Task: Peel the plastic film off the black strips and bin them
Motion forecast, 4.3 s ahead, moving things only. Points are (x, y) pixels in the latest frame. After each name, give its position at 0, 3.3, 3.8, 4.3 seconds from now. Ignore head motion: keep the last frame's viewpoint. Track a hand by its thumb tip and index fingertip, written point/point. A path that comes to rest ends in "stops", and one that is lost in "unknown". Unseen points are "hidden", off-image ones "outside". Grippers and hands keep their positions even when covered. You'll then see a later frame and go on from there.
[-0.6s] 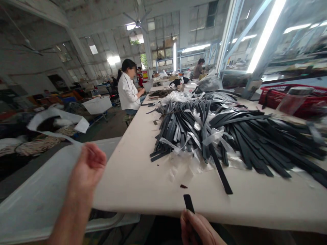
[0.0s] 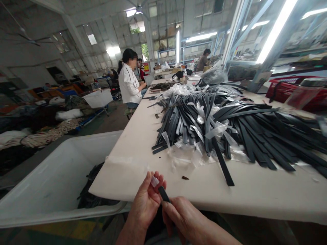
long black strip: (165, 195) hidden (123, 187) (176, 193)
clear plastic film sleeve: (130, 165) hidden (123, 187) (176, 196)

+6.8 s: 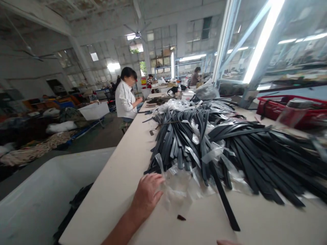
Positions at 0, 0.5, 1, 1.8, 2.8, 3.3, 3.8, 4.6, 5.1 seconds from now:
clear plastic film sleeve: (169, 180) (154, 173) (105, 203) (106, 224) (142, 209) (149, 213) (136, 199) (134, 198) (124, 190)
left hand: (160, 189)/(165, 180) (143, 177)/(144, 179) (60, 212)/(63, 215) (62, 224)/(67, 221) (145, 244)/(145, 239) outside (157, 235)/(160, 241) (165, 242)/outside unknown

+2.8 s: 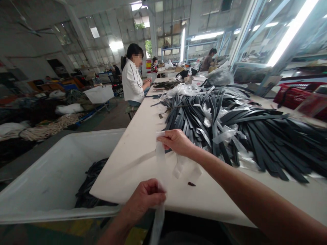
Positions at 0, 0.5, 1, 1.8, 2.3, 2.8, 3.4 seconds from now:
clear plastic film sleeve: (161, 174) (167, 178) (155, 166) (153, 166) (142, 160) (134, 155) (138, 161)
long black strip: (229, 163) (229, 163) (229, 163) (229, 163) (229, 163) (224, 162) (217, 170)
left hand: (166, 197)/(164, 195) (176, 222)/(179, 225) (176, 193)/(177, 198) (182, 197)/(182, 201) unknown
right hand: (158, 139)/(163, 147) (159, 138)/(161, 144) (162, 176)/(171, 186) (167, 184)/(168, 187) (202, 167)/(193, 165) (224, 166)/(219, 167) (178, 186)/(182, 199)

